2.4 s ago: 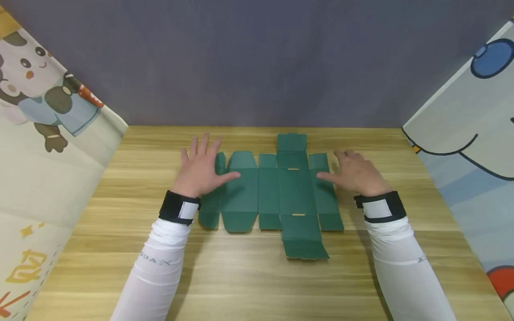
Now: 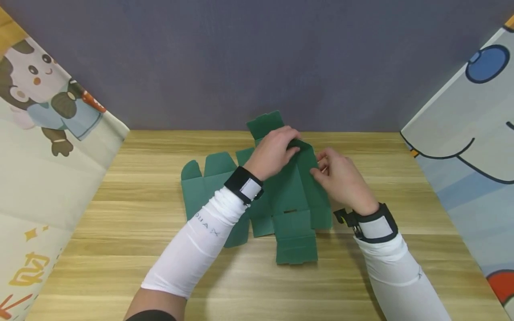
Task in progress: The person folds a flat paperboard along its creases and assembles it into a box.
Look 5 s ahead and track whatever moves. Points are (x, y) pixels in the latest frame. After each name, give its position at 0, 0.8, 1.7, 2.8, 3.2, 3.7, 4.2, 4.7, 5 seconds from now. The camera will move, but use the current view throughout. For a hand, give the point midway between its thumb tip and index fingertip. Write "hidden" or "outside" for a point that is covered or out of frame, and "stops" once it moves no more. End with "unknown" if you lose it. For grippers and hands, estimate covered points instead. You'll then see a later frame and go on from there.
left hand: (304, 144) (300, 147) (267, 139) (253, 153) (255, 156) (256, 159) (257, 164) (256, 179) (256, 182)
right hand: (316, 164) (313, 167) (318, 164) (321, 164) (323, 163) (322, 162) (313, 148) (297, 155) (292, 157)

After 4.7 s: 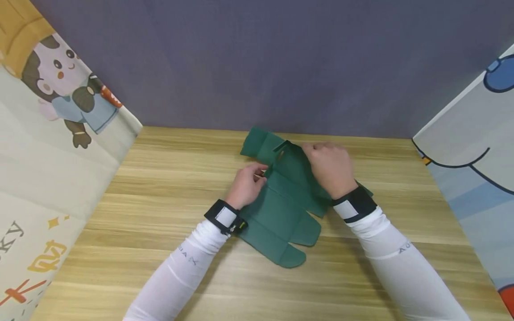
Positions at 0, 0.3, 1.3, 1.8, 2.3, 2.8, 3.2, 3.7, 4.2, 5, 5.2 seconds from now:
left hand: (269, 172) (269, 174) (274, 171) (276, 168) (274, 175) (254, 162) (245, 159) (253, 171) (253, 173) (267, 181) (270, 182)
right hand: (311, 147) (306, 149) (299, 159) (300, 157) (296, 165) stops

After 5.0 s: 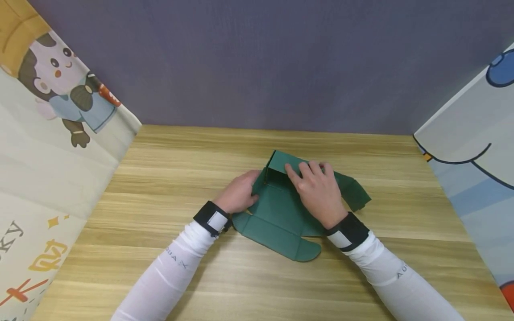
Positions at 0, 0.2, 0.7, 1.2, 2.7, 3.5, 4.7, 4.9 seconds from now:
green paperboard box: (288, 194) (289, 194) (290, 196) (290, 196) (287, 197) (288, 189) (291, 180) (290, 175)
left hand: (264, 185) (267, 186) (273, 176) (275, 171) (266, 169) (266, 164) (270, 150) (262, 145)
right hand: (295, 169) (296, 171) (301, 174) (304, 176) (295, 181) (296, 174) (307, 149) (311, 155)

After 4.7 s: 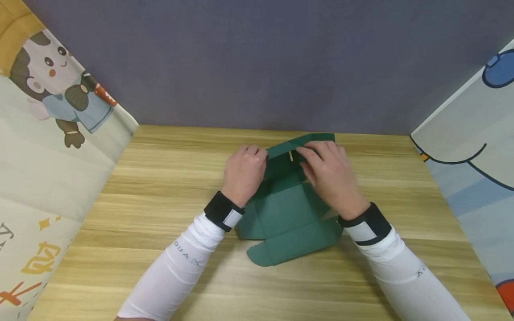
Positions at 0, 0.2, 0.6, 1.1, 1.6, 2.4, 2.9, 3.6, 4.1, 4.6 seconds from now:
green paperboard box: (286, 187) (285, 183) (294, 176) (298, 180) (298, 170) (298, 170) (300, 171) (302, 168) stops
right hand: (303, 157) (307, 163) (311, 151) (313, 146) (304, 143) (305, 140) (295, 121) (290, 135) (292, 133) (322, 101)

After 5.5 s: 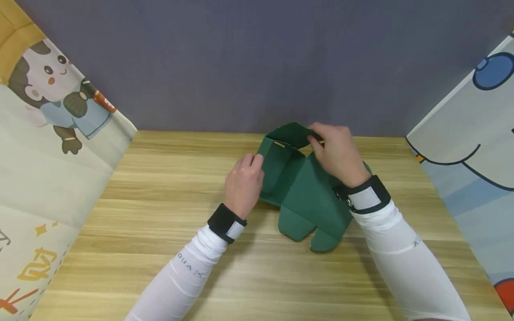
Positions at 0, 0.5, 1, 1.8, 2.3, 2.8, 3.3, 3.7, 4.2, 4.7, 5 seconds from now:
green paperboard box: (297, 180) (293, 187) (291, 190) (296, 190) (295, 191) (294, 189) (289, 182) (295, 158) (295, 150) (297, 144) (300, 146)
left hand: (261, 164) (258, 168) (259, 169) (264, 171) (264, 172) (263, 171) (253, 166) (251, 159) (253, 161) (259, 162) (254, 153)
right hand: (310, 135) (299, 158) (287, 168) (292, 156) (295, 155) (293, 152) (291, 154) (281, 193) (283, 190) (293, 183) (302, 181)

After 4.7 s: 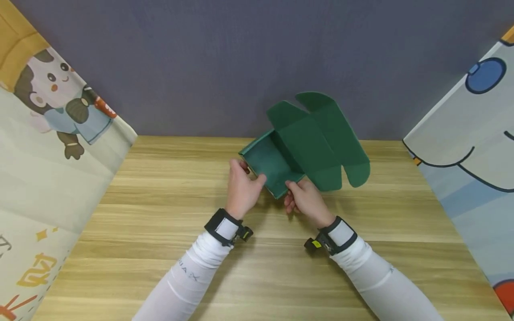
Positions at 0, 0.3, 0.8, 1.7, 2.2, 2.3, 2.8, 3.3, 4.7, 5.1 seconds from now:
green paperboard box: (294, 152) (297, 155) (284, 166) (277, 174) (279, 166) (279, 166) (280, 165) (281, 165) (279, 167) (281, 159)
left hand: (256, 170) (251, 161) (255, 163) (252, 179) (255, 172) (255, 172) (246, 152) (244, 147) (251, 152) (256, 151)
right hand: (290, 190) (299, 189) (307, 196) (307, 197) (309, 185) (309, 185) (309, 186) (320, 156) (313, 150) (311, 146)

